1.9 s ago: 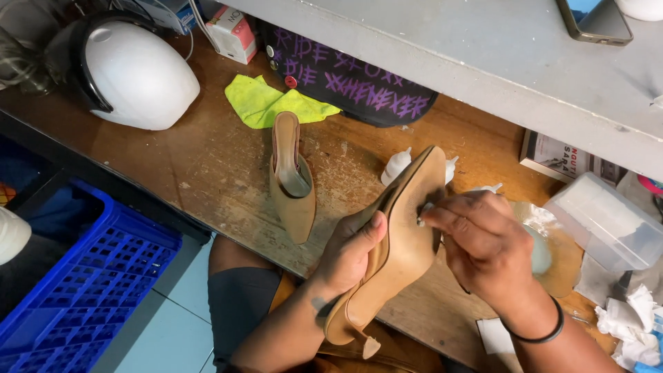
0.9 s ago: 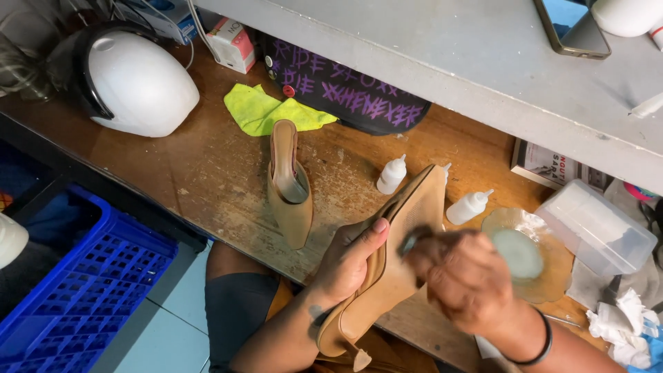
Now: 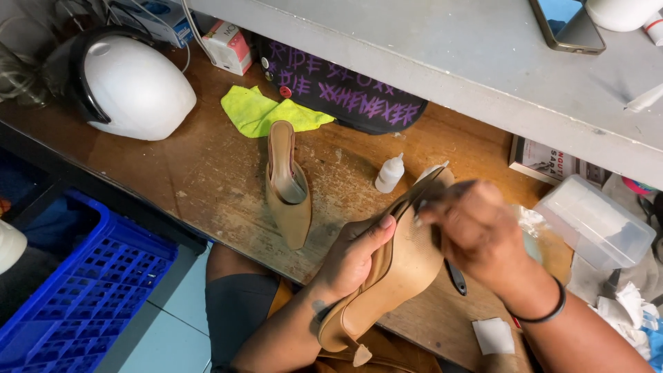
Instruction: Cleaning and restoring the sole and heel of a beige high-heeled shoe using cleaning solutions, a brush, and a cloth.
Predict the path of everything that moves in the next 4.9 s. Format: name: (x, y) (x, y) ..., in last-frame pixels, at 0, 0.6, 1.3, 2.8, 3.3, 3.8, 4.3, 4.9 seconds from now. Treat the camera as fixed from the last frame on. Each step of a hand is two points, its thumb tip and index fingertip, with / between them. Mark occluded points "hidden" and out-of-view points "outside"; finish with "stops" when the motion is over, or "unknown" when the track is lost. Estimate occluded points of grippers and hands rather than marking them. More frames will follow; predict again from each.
beige high-heeled mule: (392, 264) (389, 270) (398, 282) stops
small soiled cotton wad: (420, 214) (404, 229) (437, 205) (437, 222) (423, 234) (415, 236) (427, 227) (449, 214)
left hand: (403, 216)/(419, 230) (395, 227)/(420, 211) (411, 232)/(421, 252) (400, 251)/(372, 271) (400, 251)/(386, 272) (402, 245)/(426, 216) (394, 242)/(417, 247) (392, 250)/(374, 272)
right hand: (435, 215)/(424, 217) (422, 233)/(404, 234) (448, 210)/(436, 216) (458, 229)/(440, 228) (441, 254)/(425, 242) (433, 257)/(414, 244) (444, 243)/(430, 238) (486, 218)/(455, 225)

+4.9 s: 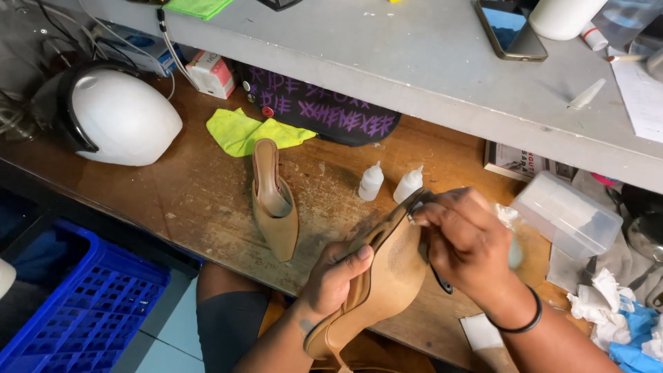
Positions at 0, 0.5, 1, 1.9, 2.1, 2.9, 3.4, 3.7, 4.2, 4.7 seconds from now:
beige high-heeled mule: (379, 280) (380, 280) (379, 277) (384, 242) (379, 246) (370, 239) (374, 234) (373, 225) (361, 218) (343, 208)
small soiled cotton wad: (414, 211) (415, 207) (420, 204) (417, 202) (411, 213) (373, 235) (372, 219) (370, 218) (411, 222) (413, 183)
left hand: (368, 250)/(354, 274) (370, 258)/(349, 276) (360, 254)/(346, 275) (382, 277)/(379, 266) (353, 253)/(348, 225) (345, 224)/(376, 194) (353, 219)/(380, 191) (352, 213)/(377, 184) (336, 201)/(355, 175) (315, 163)/(335, 165)
right hand: (447, 212)/(420, 221) (454, 202)/(423, 216) (455, 200)/(424, 210) (427, 202)/(426, 207) (424, 214)/(423, 219) (386, 226)/(378, 242) (395, 217)/(377, 224) (389, 214)/(374, 225) (416, 223)/(416, 228) (421, 184)/(418, 178)

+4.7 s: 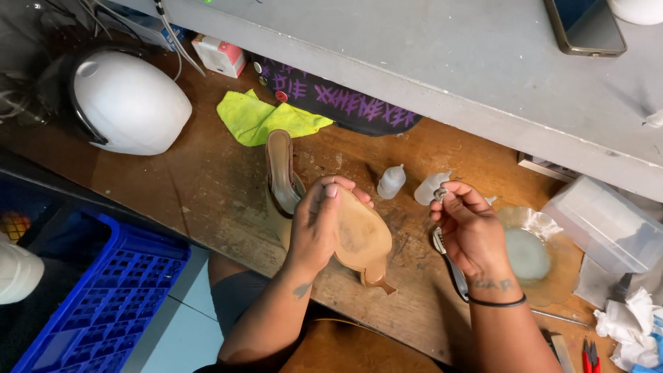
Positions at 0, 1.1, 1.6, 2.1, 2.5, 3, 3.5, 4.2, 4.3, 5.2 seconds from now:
beige high-heeled mule: (362, 238) (343, 219) (291, 224) (314, 223) (332, 216) (348, 221) (351, 222) (354, 225) (352, 223) (355, 233)
small soiled cotton wad: (439, 194) hidden (392, 174) (416, 171) (401, 178) (380, 188) (354, 200) (349, 206) (346, 214) (345, 227)
small white squeeze bottle: (391, 182) (385, 185) (390, 214) (389, 219) (388, 179) (384, 183) stops
left hand: (332, 188)/(354, 186) (309, 165)/(350, 175) (228, 180)/(271, 180) (256, 177)/(292, 175) (280, 170)/(316, 172) (314, 164)/(347, 173) (324, 164)/(359, 171) (329, 166)/(362, 174) (329, 169)/(362, 178) (333, 171)/(362, 180)
right hand: (447, 196)/(445, 189) (396, 165)/(401, 169) (400, 172)/(394, 172) (423, 162)/(417, 161) (397, 158)/(397, 155) (398, 171)/(400, 174) (363, 202)/(356, 203) (365, 197)/(352, 205) (358, 216)/(346, 216) (355, 239)/(346, 230)

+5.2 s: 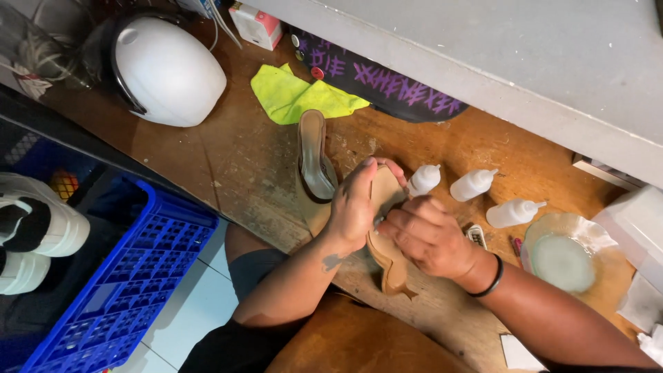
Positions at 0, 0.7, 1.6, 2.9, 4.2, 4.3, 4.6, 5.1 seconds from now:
beige high-heeled mule: (386, 228) (414, 260) (413, 263) (404, 261) (395, 249) stops
small soiled cotton wad: (378, 223) (452, 260) (420, 243) (404, 239) (403, 247) (397, 259) (408, 257) (398, 261)
left hand: (369, 161)/(399, 174) (386, 176)/(422, 209) (428, 183)/(426, 215) (402, 179)/(420, 193) (382, 170)/(398, 182) (384, 175)/(387, 172) (377, 175)/(381, 174) (384, 181)/(384, 211)
right hand: (389, 237)/(379, 226) (465, 258)/(460, 261) (431, 235)/(422, 241) (410, 234)/(415, 242) (411, 250)/(407, 252) (414, 267)/(401, 258) (422, 262)/(412, 258) (416, 267)/(402, 263)

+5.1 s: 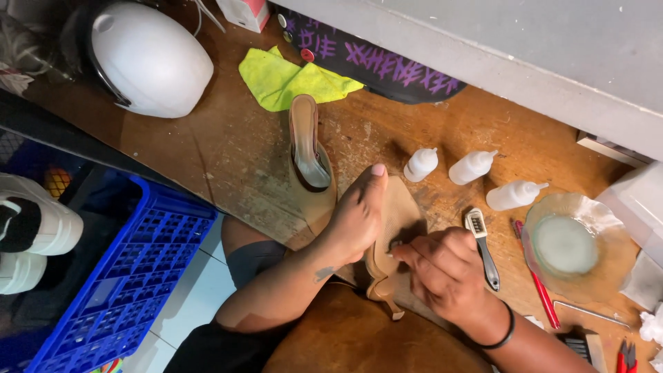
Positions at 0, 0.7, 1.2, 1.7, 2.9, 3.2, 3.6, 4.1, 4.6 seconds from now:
beige high-heeled mule: (396, 238) (399, 250) (407, 242) (409, 232) (414, 226) (424, 229) (437, 235) (467, 233) (434, 212)
small soiled cotton wad: (394, 250) (400, 231) (473, 227) (476, 239) (467, 219) (467, 219) (467, 219) hidden hidden
thin bent metal pick: (593, 314) (593, 314) (593, 314) (593, 314) (583, 311) (624, 326) outside (515, 267) (453, 248)
left hand: (378, 167)/(380, 198) (388, 171)/(401, 205) (405, 153)/(428, 162) (410, 188)/(408, 184) (406, 189)/(422, 185) (416, 198)/(432, 183) (427, 198)/(443, 189) (448, 203)/(476, 190) (405, 210)/(433, 162)
right hand: (413, 255)/(399, 251) (407, 234)/(404, 229) (472, 225)/(471, 228) (477, 237)/(477, 234) (596, 320)/(594, 315) (639, 335)/(633, 334) (655, 338)/(649, 331) (511, 290)/(503, 267) (457, 260)/(460, 241)

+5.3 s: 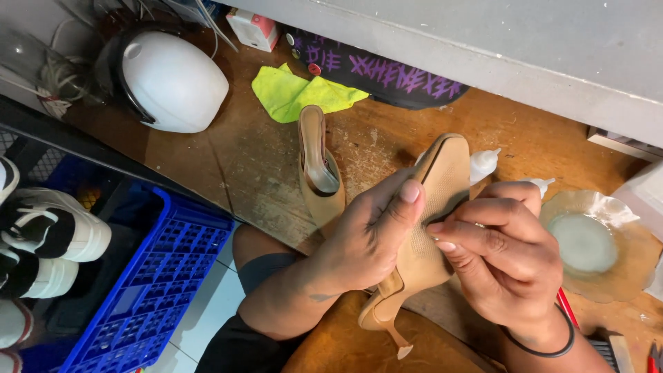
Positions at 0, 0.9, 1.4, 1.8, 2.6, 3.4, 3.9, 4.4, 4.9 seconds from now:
beige high-heeled mule: (423, 238) (424, 248) (425, 243) (427, 245) (433, 242) (435, 255) (437, 252) (436, 250) (431, 208)
thin bent metal pick: (432, 236) (426, 243) (428, 239) (429, 237) hidden hidden hidden hidden (449, 235)
left hand: (415, 188)/(451, 195) (413, 190)/(455, 178) (415, 188)/(447, 189) (418, 190)/(447, 200) (423, 186)/(458, 183) (432, 189)/(440, 221) (432, 191)/(432, 225) (429, 189)/(426, 224) (394, 188)/(433, 157)
right hand: (448, 239)/(433, 232) (441, 242)/(428, 236) (441, 237)/(432, 223) (447, 234)/(433, 226) (454, 226)/(434, 222) (458, 239)/(437, 234) (460, 234)/(441, 231) (459, 234)/(438, 231) (461, 245)/(462, 239)

